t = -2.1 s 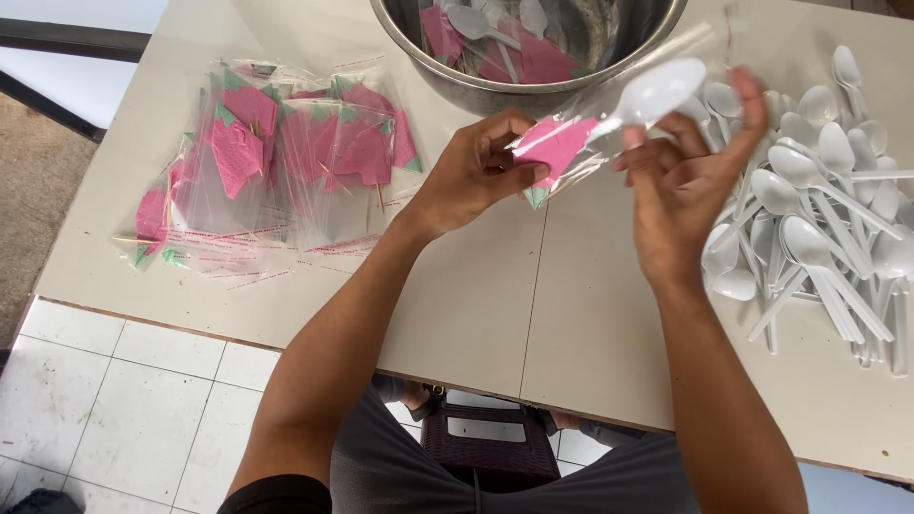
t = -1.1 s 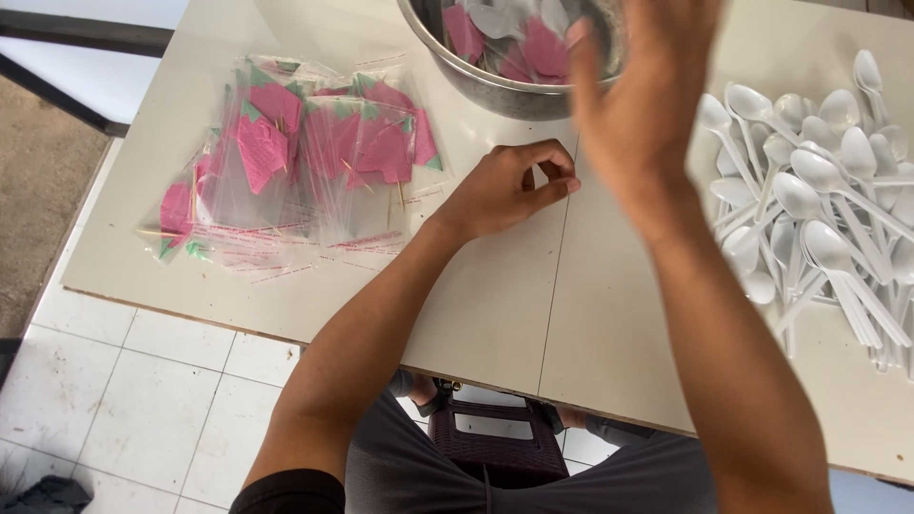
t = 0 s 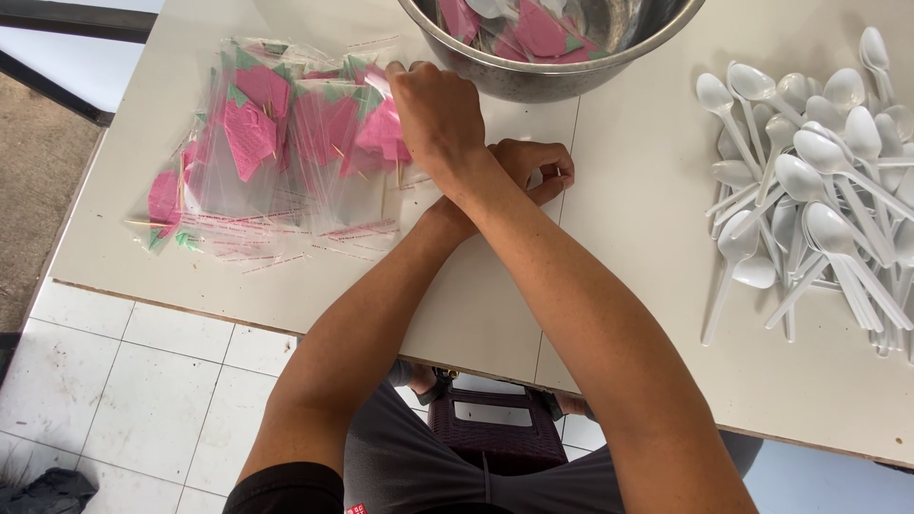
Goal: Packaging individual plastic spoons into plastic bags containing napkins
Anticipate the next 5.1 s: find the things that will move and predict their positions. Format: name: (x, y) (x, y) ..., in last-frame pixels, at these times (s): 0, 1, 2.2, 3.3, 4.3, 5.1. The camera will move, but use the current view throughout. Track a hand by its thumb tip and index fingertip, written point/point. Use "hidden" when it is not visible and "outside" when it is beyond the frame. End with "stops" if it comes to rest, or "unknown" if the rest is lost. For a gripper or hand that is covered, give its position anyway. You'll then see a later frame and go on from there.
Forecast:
clear bag with pink napkin: (383, 128) (541, 132) (556, 210) (556, 216) (562, 213) (544, 219)
left hand: (561, 181)/(564, 185) (555, 96)/(557, 85) (585, 183)/(587, 182) (589, 188)/(584, 187) (572, 165)/(586, 159) (585, 175)/(582, 178)
right hand: (426, 93)/(412, 96) (572, 221)/(573, 222) (596, 165)/(594, 153) (613, 156)/(637, 102) (621, 152)/(612, 149) (603, 162)/(603, 160)

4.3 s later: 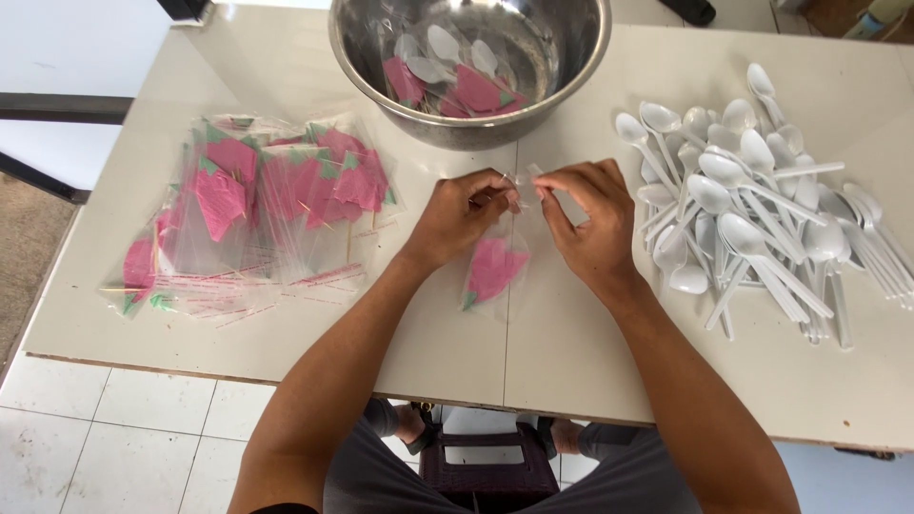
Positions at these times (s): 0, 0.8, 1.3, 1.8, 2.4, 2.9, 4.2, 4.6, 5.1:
clear bag with pink napkin: (503, 243) (489, 249) (494, 227) (486, 228) (510, 181) (515, 119) (463, 137) (463, 136) (452, 130)
white plastic spoon: hidden hidden hidden hidden hidden hidden hidden (769, 190) (692, 159)
left hand: (508, 201)/(519, 195) (516, 208)/(515, 211) (518, 208)/(527, 200) (514, 210)/(519, 199) (486, 188)/(490, 174) (457, 133)/(422, 84) (415, 115)/(398, 94) (415, 114)/(398, 94) (388, 110)/(385, 95)
right hand: (542, 186)/(533, 185) (533, 196)/(533, 195) (551, 186)/(546, 184) (523, 203)/(523, 195) (553, 188)/(555, 181) (556, 186)/(554, 144) (760, 172)/(765, 148) (783, 190)/(765, 179) (660, 157)/(682, 157)

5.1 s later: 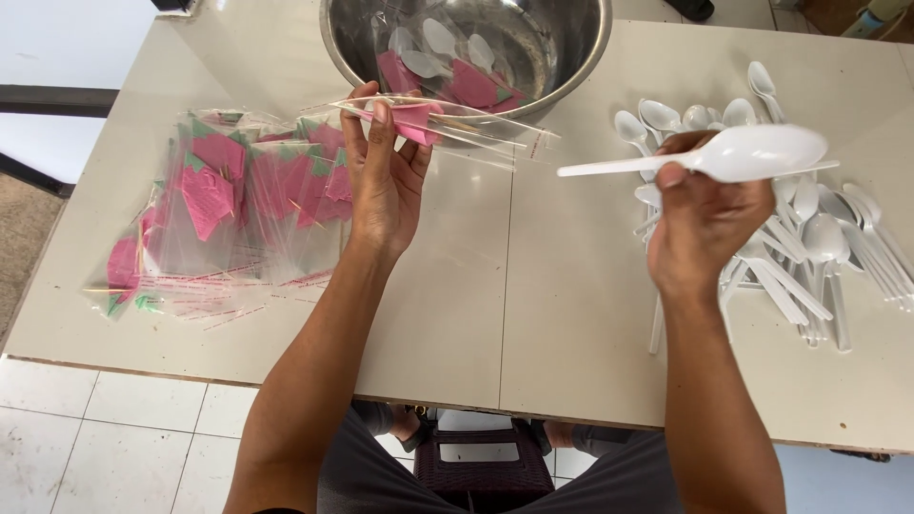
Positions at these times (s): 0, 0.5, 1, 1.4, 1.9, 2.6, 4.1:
clear bag with pink napkin: (446, 128) (459, 136) (465, 142) (463, 140) (475, 142) (535, 145) (438, 82)
white plastic spoon: (695, 160) (607, 169) (521, 168) (500, 160) (479, 149) (542, 150) (443, 80)
left hand: (378, 108)/(376, 92) (389, 108)/(392, 96) (399, 114)/(403, 102) (391, 111)/(399, 102) (404, 115)/(410, 108) (480, 165)/(481, 142) (506, 183)/(520, 208)
right hand: (662, 158)/(685, 158) (616, 181)/(648, 169) (552, 185)/(543, 171) (576, 202)/(548, 154) (554, 188)/(552, 180) (623, 156)/(615, 144) (541, 47)/(548, 7)

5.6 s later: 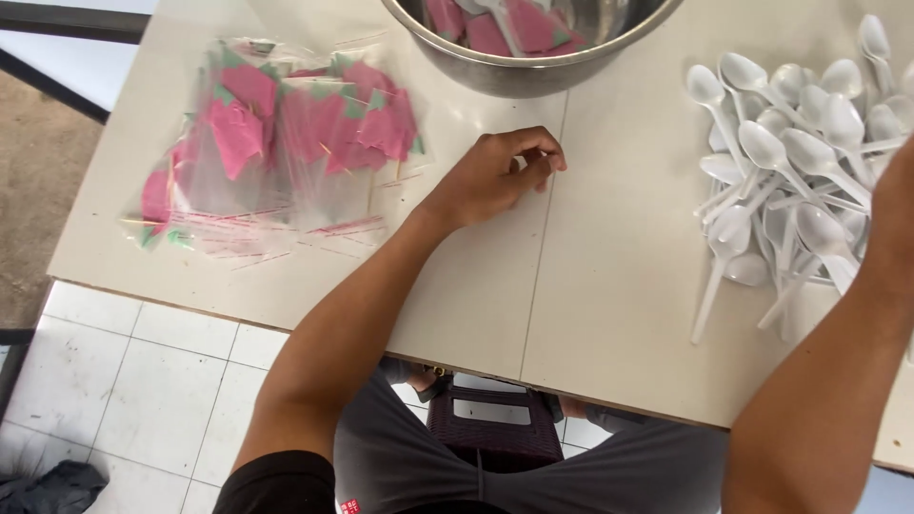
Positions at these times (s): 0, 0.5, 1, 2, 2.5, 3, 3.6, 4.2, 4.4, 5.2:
clear bag with pink napkin: (383, 140) (383, 128) (462, 155) (576, 110) (520, 108) (533, 139) (517, 187) (530, 189) (534, 193) (541, 196)
white plastic spoon: hidden hidden outside (716, 161) (626, 184) (658, 187) (711, 121) (622, 139) (592, 161) (538, 197)
left hand: (549, 160)/(555, 169) (395, 132)/(385, 99) (481, 151)/(492, 114) (508, 105)/(497, 104) (500, 82)/(502, 73) (527, 101)/(520, 107) (556, 153)/(551, 149) (563, 162)/(563, 151) (568, 169)/(568, 162) (567, 175)/(575, 156)

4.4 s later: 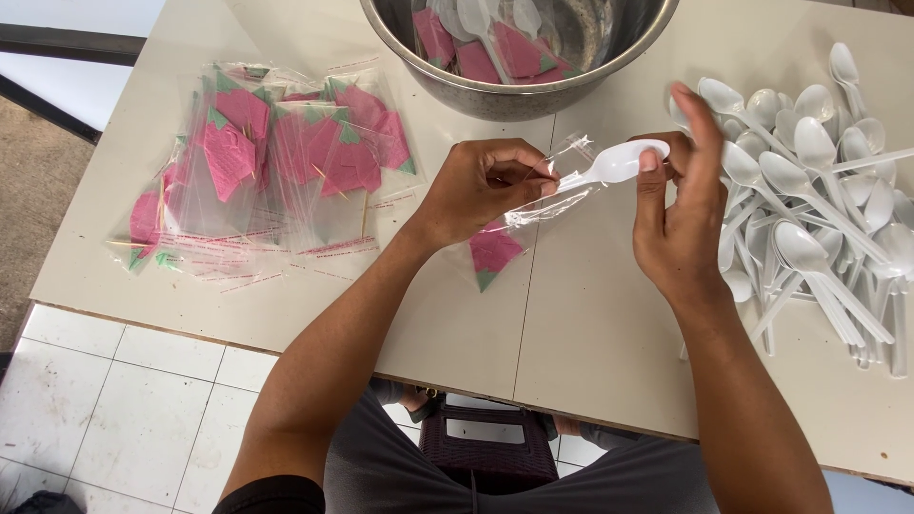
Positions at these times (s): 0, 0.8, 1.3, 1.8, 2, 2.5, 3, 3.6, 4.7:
clear bag with pink napkin: (523, 211) (530, 214) (529, 200) (558, 184) (565, 175) (594, 107) (522, 20) stops
white plastic spoon: (578, 181) (526, 216) (515, 211) (535, 202) (548, 186) (575, 97) (510, 20) stops
clear bag with pink napkin: (346, 181) (346, 181) (346, 181) (346, 181) (346, 181) (346, 181) (346, 181) (344, 182) (540, 142)
left hand: (556, 189)/(555, 182) (554, 194)/(561, 175) (547, 174)/(550, 158) (554, 202)/(565, 166) (550, 201)/(560, 184) (531, 149)/(551, 144) (525, 162)/(545, 174) (539, 187)/(546, 194) (528, 144)/(540, 125)
right hand: (649, 151)/(676, 95) (597, 168)/(608, 178) (574, 185)/(583, 166) (602, 165)/(612, 159) (615, 163)/(687, 135) (584, 180)/(588, 173) outside (361, 188)/(353, 126) (589, 200)/(597, 192)

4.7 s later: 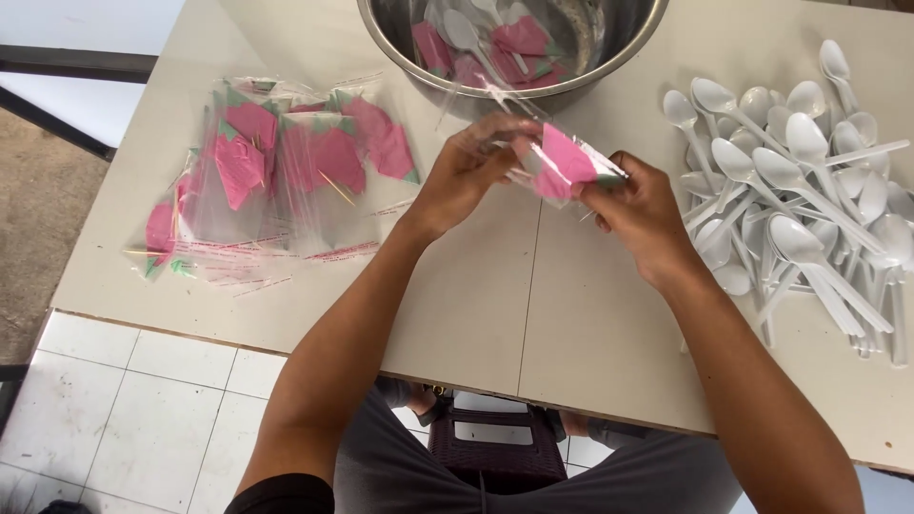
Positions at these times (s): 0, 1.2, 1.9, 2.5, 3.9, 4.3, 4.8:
clear bag with pink napkin: (536, 143) (526, 243) (555, 173) (575, 152) (565, 150) stops
left hand: (524, 145)/(535, 126) (560, 215)/(560, 203) (532, 181)/(541, 165) (510, 129)/(507, 120) (522, 128)/(529, 108) (513, 128)/(521, 117) (516, 125)/(520, 121)
right hand: (586, 197)/(593, 190) (568, 197)/(569, 194) (603, 178)/(599, 171) (624, 164)/(604, 161) (583, 200)/(575, 173) (592, 187)/(592, 165) (770, 125)/(756, 148)

